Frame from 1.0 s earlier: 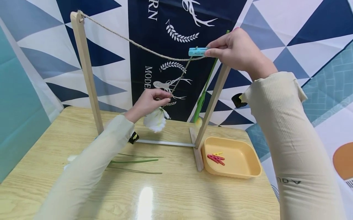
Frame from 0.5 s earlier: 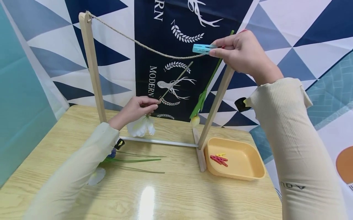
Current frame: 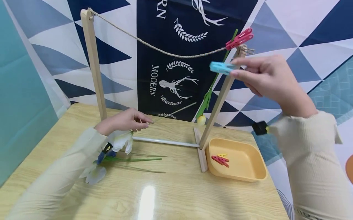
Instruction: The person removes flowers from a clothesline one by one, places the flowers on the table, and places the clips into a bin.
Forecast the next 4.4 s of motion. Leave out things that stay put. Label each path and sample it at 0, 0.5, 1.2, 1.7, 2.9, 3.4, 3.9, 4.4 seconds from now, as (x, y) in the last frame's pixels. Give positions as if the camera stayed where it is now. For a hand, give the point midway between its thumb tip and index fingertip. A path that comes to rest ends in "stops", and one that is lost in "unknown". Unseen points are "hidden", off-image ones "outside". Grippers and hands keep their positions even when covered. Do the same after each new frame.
white flower with thin stem: (142, 125) (123, 141) (119, 149) (117, 158) hidden hidden hidden hidden
light blue clip: (223, 68) (234, 132) (224, 158) (220, 162) (225, 168) stops
left hand: (155, 125) (142, 144) (137, 150) (141, 158) (155, 150) (174, 131) (196, 102) (222, 82)
right hand: (236, 72) (245, 133) (234, 159) (230, 162) (246, 117) (268, 51) (251, 32) (253, 35)

